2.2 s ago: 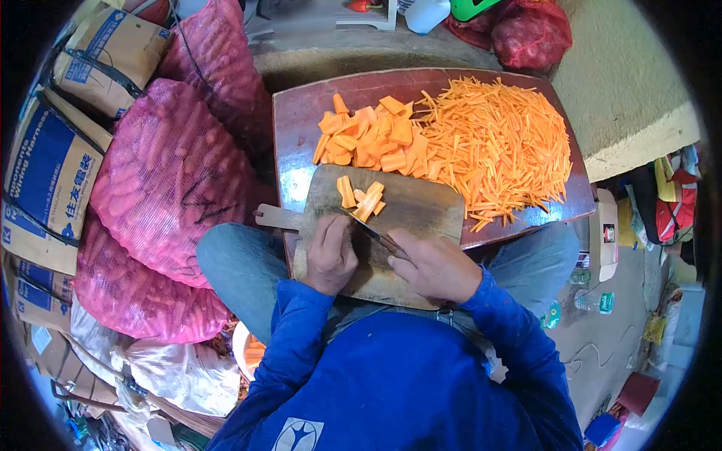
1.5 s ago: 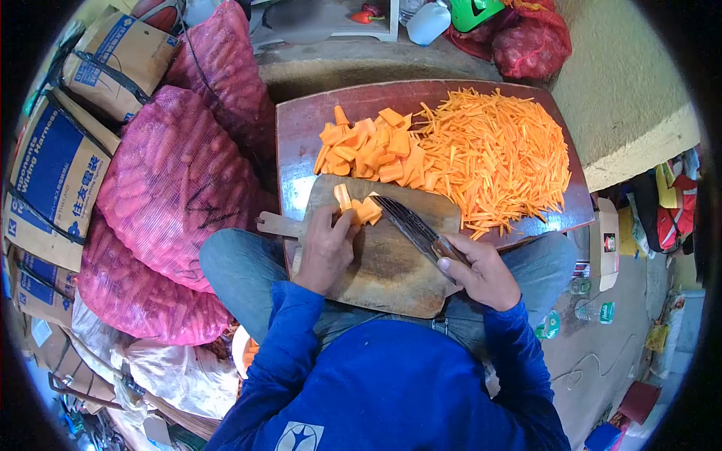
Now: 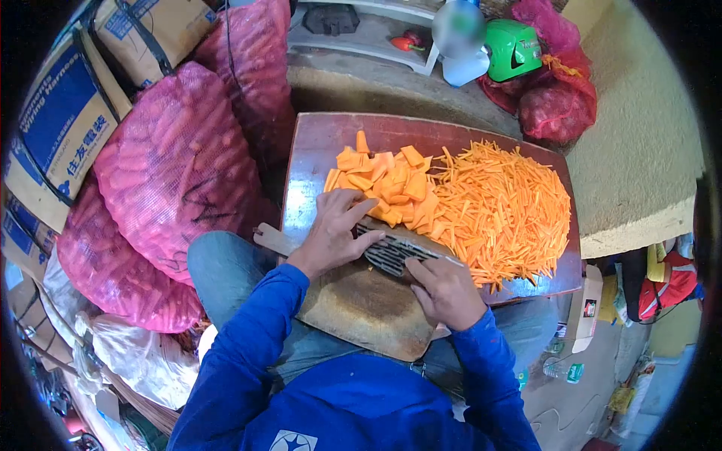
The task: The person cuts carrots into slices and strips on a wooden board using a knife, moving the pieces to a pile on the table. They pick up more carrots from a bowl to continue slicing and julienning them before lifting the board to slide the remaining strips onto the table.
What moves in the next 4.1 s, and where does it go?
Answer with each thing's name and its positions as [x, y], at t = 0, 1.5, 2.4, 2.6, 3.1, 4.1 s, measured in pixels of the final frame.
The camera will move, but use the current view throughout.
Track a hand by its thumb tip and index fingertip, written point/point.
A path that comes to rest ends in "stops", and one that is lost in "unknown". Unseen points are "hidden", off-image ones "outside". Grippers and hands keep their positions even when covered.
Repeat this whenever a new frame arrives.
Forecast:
cleaver with wooden handle: [397, 257] [397, 267] [394, 313] [389, 312] [373, 297] [370, 298]
short carrot chunk: hidden [348, 237] [355, 275] stops
left hand: [378, 238]/[374, 203] [348, 244]/[346, 219] [347, 289]/[355, 274] [343, 290]/[355, 273] [343, 291]/[353, 274] [340, 296]/[351, 275]
right hand: [417, 288]/[412, 263] [424, 304]/[428, 289] [407, 356]/[412, 316] [402, 360]/[409, 312] [385, 341]/[387, 302] [391, 344]/[387, 301]

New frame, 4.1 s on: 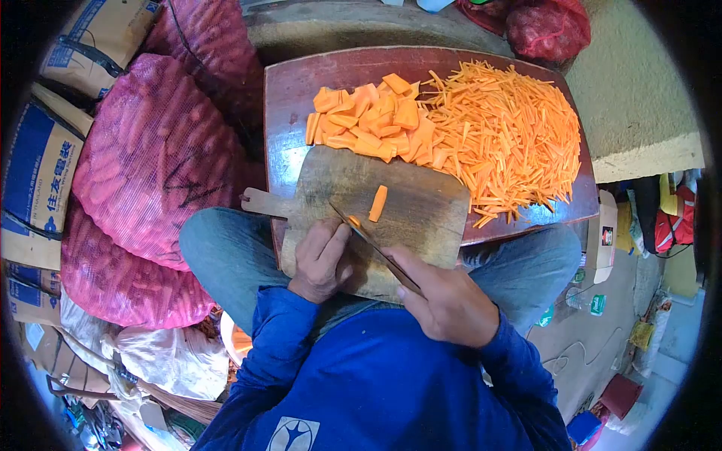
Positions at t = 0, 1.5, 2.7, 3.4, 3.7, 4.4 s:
cleaver with wooden handle: [373, 247] [378, 247] [377, 243] [378, 245] [379, 247] [405, 245]
short carrot chunk: [350, 223] [346, 224] [344, 225] [344, 227] [339, 227] [335, 224]
left hand: [342, 249]/[348, 224] [337, 250]/[342, 223] [341, 249]/[338, 221] [342, 234]/[342, 223] [344, 231]/[338, 221] [335, 231]/[333, 213]
right hand: [405, 296]/[392, 247] [404, 296]/[395, 249] [406, 295]/[394, 245] [400, 286]/[392, 246] [400, 289]/[390, 248] [435, 275]/[421, 241]

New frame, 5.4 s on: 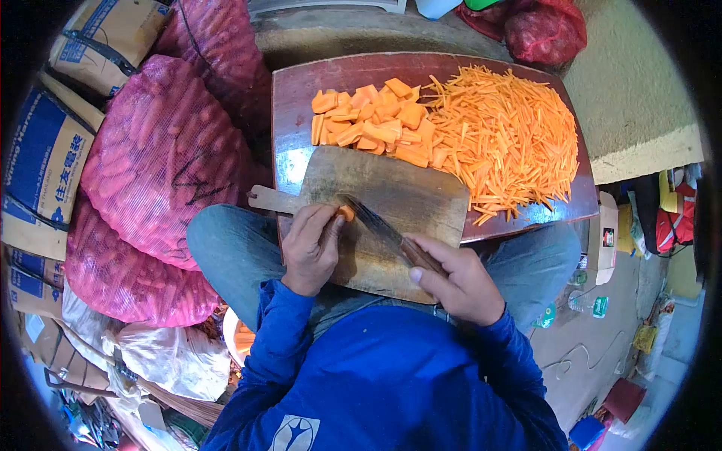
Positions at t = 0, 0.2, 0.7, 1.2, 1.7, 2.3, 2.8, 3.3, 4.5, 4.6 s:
cleaver with wooden handle: [390, 235] [388, 242] [384, 245] [377, 232] [383, 238] [375, 238] [376, 231] [402, 241] [421, 199] [412, 200]
left hand: [339, 220]/[336, 205] [340, 221]/[335, 208] [341, 219]/[336, 209] [342, 217]/[338, 210] [340, 217]/[337, 211] [338, 218]/[336, 211] [338, 219]/[335, 205] [322, 209]/[315, 192] [339, 204]/[336, 189] [333, 206]/[330, 190]
right hand: [416, 275]/[407, 235] [412, 287]/[404, 244] [407, 291]/[398, 253] [395, 264]/[393, 234] [404, 280]/[398, 248] [392, 278]/[389, 246] [386, 263]/[381, 234] [424, 279]/[419, 246] [440, 219]/[430, 192] [435, 222]/[426, 195]

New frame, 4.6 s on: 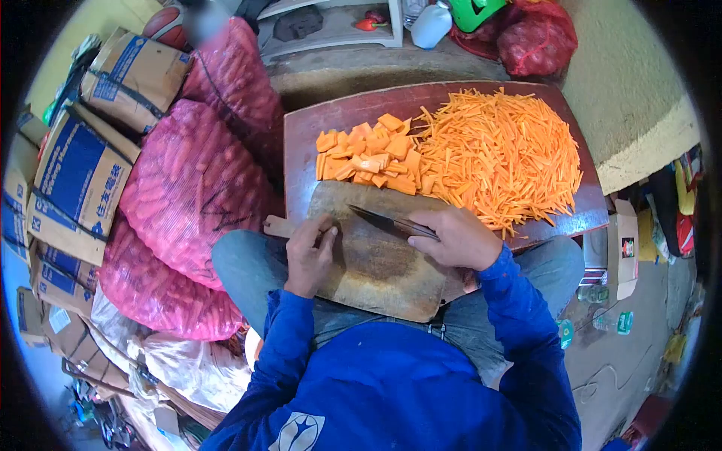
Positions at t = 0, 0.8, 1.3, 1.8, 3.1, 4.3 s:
cleaver with wooden handle: [393, 224] [389, 221] [385, 229] [385, 234] [376, 272] [344, 252]
large peeled carrot: hidden hidden hidden [200, 270] [359, 244] [365, 236]
left hand: [331, 232]/[326, 219] [315, 368]/[307, 358] [313, 379]/[304, 361] [207, 271]/[187, 261] [334, 276]/[330, 256] [334, 255]/[317, 232]
right hand: [414, 243]/[406, 219] [411, 245]/[410, 233] [407, 253]/[405, 235] [407, 254]/[401, 234] [398, 308]/[396, 278] [361, 288]/[358, 258]

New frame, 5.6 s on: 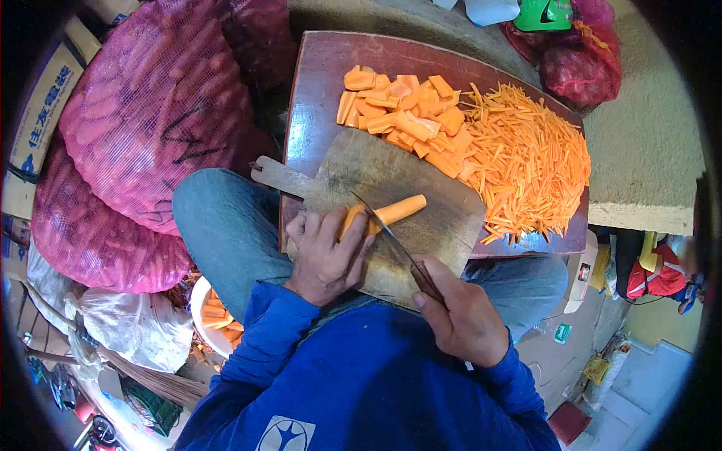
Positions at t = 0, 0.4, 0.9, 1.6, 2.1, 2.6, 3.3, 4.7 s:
cleaver with wooden handle: [396, 246] [402, 250] [391, 242] [445, 221] [465, 227] [463, 225] [471, 229] [424, 248]
large peeled carrot: [384, 215] [382, 211] [384, 211] [397, 222] [397, 222] [397, 222] [405, 215] [392, 205]
thick carrot end: hidden hidden hidden [362, 236] [346, 202] [322, 108] [328, 112] [328, 112]
left hand: [365, 241]/[361, 213] [363, 238]/[359, 211] [365, 237]/[357, 209] [372, 248]/[364, 208] [353, 215]/[351, 169] [329, 125]/[332, 86] [422, 239]/[430, 212] [394, 236]/[389, 211]
right hand: [416, 302]/[420, 257] [423, 303]/[423, 262] [408, 293]/[410, 256] [454, 265]/[453, 233] [483, 240]/[470, 237] [481, 238]/[467, 231] [494, 243]/[480, 236] [430, 294]/[435, 262]

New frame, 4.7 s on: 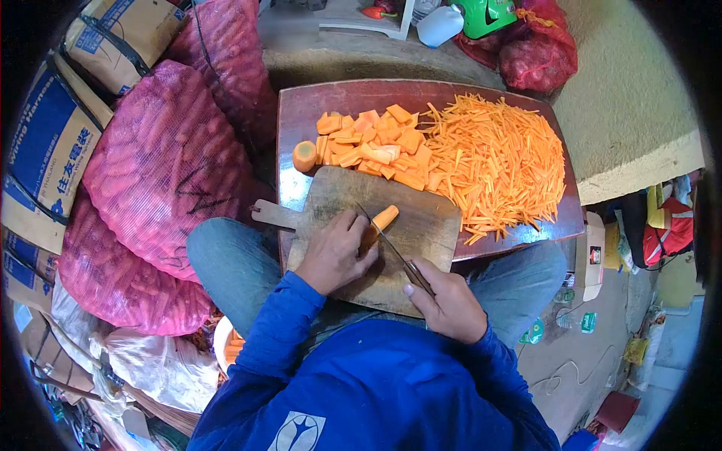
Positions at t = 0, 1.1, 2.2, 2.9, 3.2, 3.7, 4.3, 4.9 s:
cleaver with wooden handle: [395, 250] [392, 230] [426, 227] [424, 227] [418, 229] stops
large peeled carrot: [376, 227] [361, 228] hidden hidden hidden hidden hidden hidden
left hand: [373, 248]/[364, 227] [369, 237]/[365, 217] [364, 175]/[364, 159] [333, 148]/[338, 126] [291, 157]/[286, 137] [200, 275]/[194, 267] [284, 341]/[275, 336] [288, 340]/[279, 336]
right hand: [407, 290]/[409, 262] [400, 257]/[398, 236] [442, 229]/[432, 232] [440, 228]/[426, 229] [437, 229]/[424, 227] stops

